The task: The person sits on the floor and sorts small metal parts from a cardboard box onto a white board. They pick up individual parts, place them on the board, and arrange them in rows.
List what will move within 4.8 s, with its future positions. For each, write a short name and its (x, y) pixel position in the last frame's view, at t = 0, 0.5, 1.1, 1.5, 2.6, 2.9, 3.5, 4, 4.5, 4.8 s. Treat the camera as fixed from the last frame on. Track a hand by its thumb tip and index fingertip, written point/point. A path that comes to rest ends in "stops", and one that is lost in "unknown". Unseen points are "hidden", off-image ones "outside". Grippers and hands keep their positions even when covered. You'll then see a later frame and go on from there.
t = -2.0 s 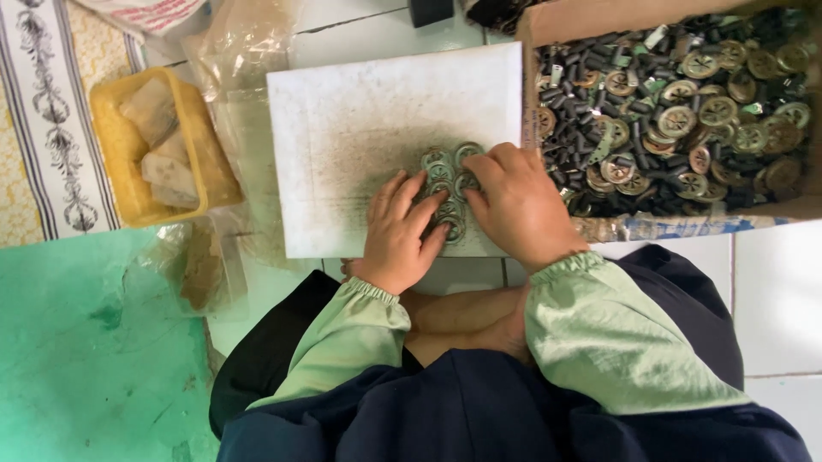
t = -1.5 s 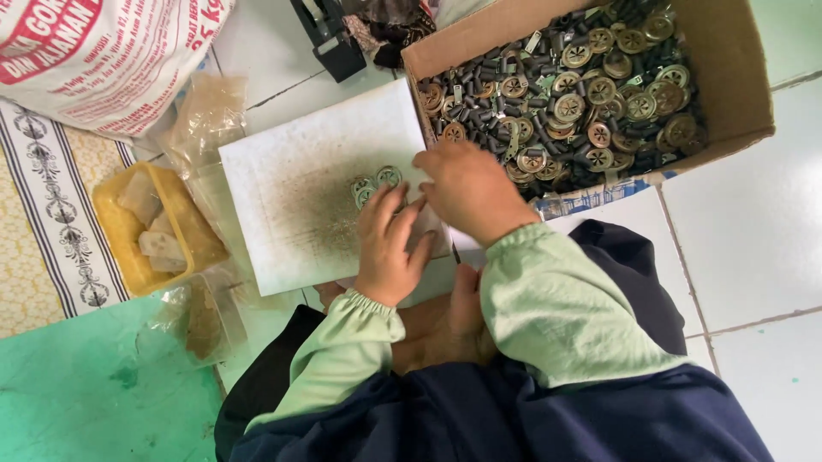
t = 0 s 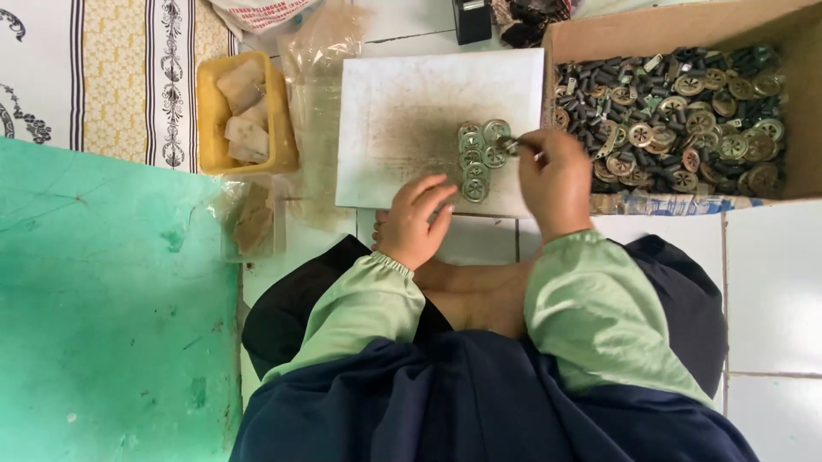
dark slotted metal disc: (509, 145) (511, 154) (504, 172) (503, 169) stops
left hand: (450, 202)/(455, 186) (461, 194)/(465, 171) (464, 200)/(466, 175) (465, 202)/(467, 176) stops
right hand: (524, 150)/(519, 142) (512, 159)/(509, 146) (520, 165)/(511, 157) (514, 162)/(513, 147) (508, 172)/(512, 162) (504, 177)/(509, 162) (499, 175)/(505, 162) stops

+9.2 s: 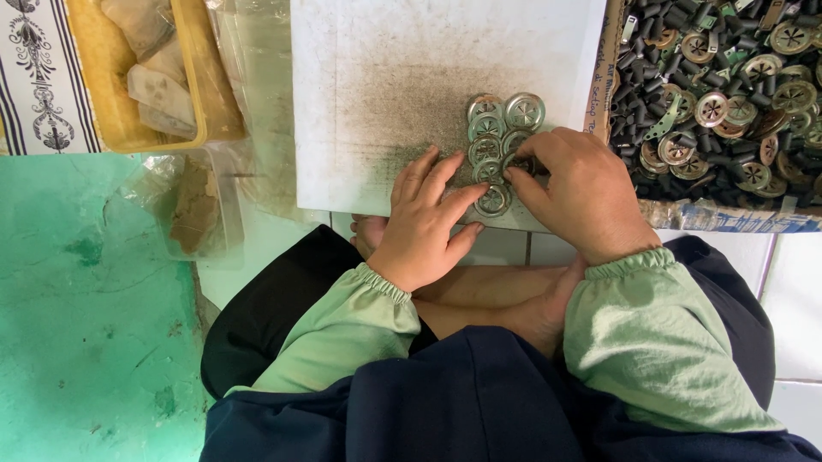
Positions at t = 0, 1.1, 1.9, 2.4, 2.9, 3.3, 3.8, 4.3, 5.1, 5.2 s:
dark slotted metal disc: (518, 167) (519, 165) (519, 164) (520, 165) (520, 165) (519, 166) (516, 168) (501, 166) stops
left hand: (478, 222)/(484, 188) (480, 224)/(484, 188) (480, 224)/(486, 187) (479, 224)/(485, 189) (479, 224)/(484, 189) (479, 223)/(484, 189) (476, 223)/(483, 187) (476, 221)/(481, 188) (635, 238)/(662, 216) (657, 229)/(678, 204)
right hand: (513, 172)/(522, 153) (515, 172)/(523, 152) (515, 171)/(523, 151) (516, 170)/(523, 151) (516, 170)/(522, 151) (517, 174)/(523, 152) (538, 158)/(536, 142) (579, 140)/(576, 124) (708, 131)/(701, 118) (701, 120)/(700, 98)

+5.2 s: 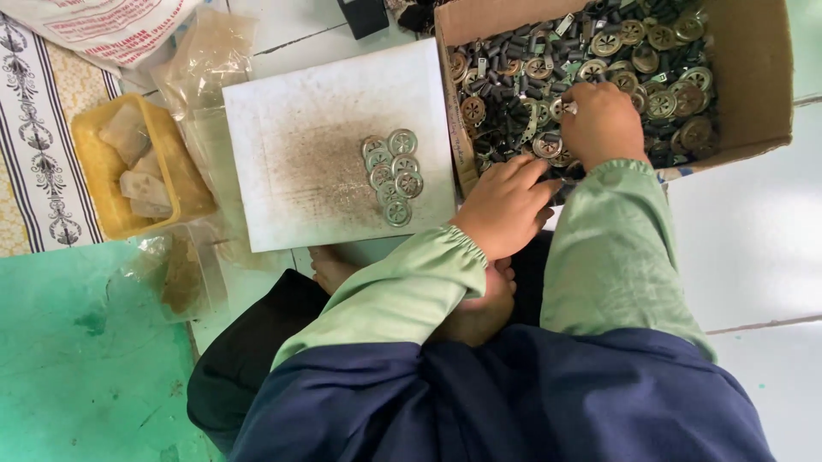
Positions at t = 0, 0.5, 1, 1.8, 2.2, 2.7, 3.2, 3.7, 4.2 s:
brassy slotted metal disc: (566, 109) (560, 107) (429, 189) (407, 202) stops
tarnished slotted metal disc: hidden hidden hidden hidden hidden (532, 115) (410, 219) (399, 234) (404, 227)
left hand: (552, 208)/(558, 183) (525, 212)/(531, 180) (428, 233)/(429, 217) (513, 194)/(516, 177) (526, 173)/(520, 158) (524, 171)/(522, 160) (397, 282)/(395, 267) (373, 325)/(366, 304) (201, 263)/(192, 248)
right hand: (572, 114)/(568, 98) (561, 120)/(566, 108) (439, 189)/(439, 176) (562, 132)/(559, 128) (559, 130)/(556, 118) (537, 134)/(543, 124) (419, 213)/(414, 200) (388, 252)/(384, 236) (281, 306)/(275, 304)

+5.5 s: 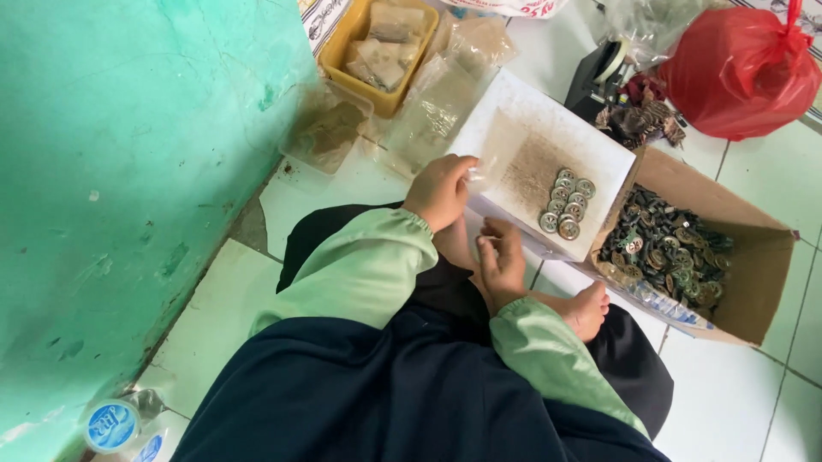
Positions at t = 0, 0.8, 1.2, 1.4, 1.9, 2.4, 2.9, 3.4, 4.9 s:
small clear plastic bag: (496, 151) (532, 249) (544, 256) (563, 267) (581, 269) (593, 236) (580, 210) (577, 211) (570, 230)
left hand: (460, 180)/(477, 161) (491, 239)/(493, 237) (503, 253)/(505, 244) (548, 265)/(570, 249) (568, 253)/(597, 254) (589, 210)/(621, 213) (560, 207)/(586, 208) (561, 227)/(550, 218) (558, 219)/(548, 218)
right hand: (484, 238)/(491, 219) (564, 253)/(572, 249) (585, 252)/(592, 259) (580, 265)/(585, 270) (584, 265)/(584, 272) (598, 222)/(609, 224) (578, 222)/(588, 222) (582, 217)/(588, 209) (568, 233)/(580, 217)

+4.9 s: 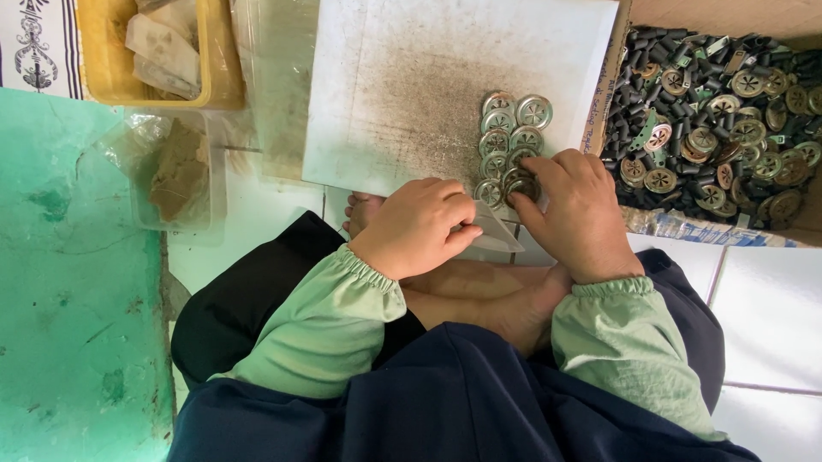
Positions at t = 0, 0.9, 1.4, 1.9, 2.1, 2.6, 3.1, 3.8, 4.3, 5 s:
left hand: (473, 218)/(454, 228) (474, 222)/(465, 226) (472, 226)/(468, 224) (475, 224)/(473, 219) (477, 225)/(473, 219) (476, 226)/(475, 218) (476, 226)/(476, 215) (477, 224)/(475, 212) stops

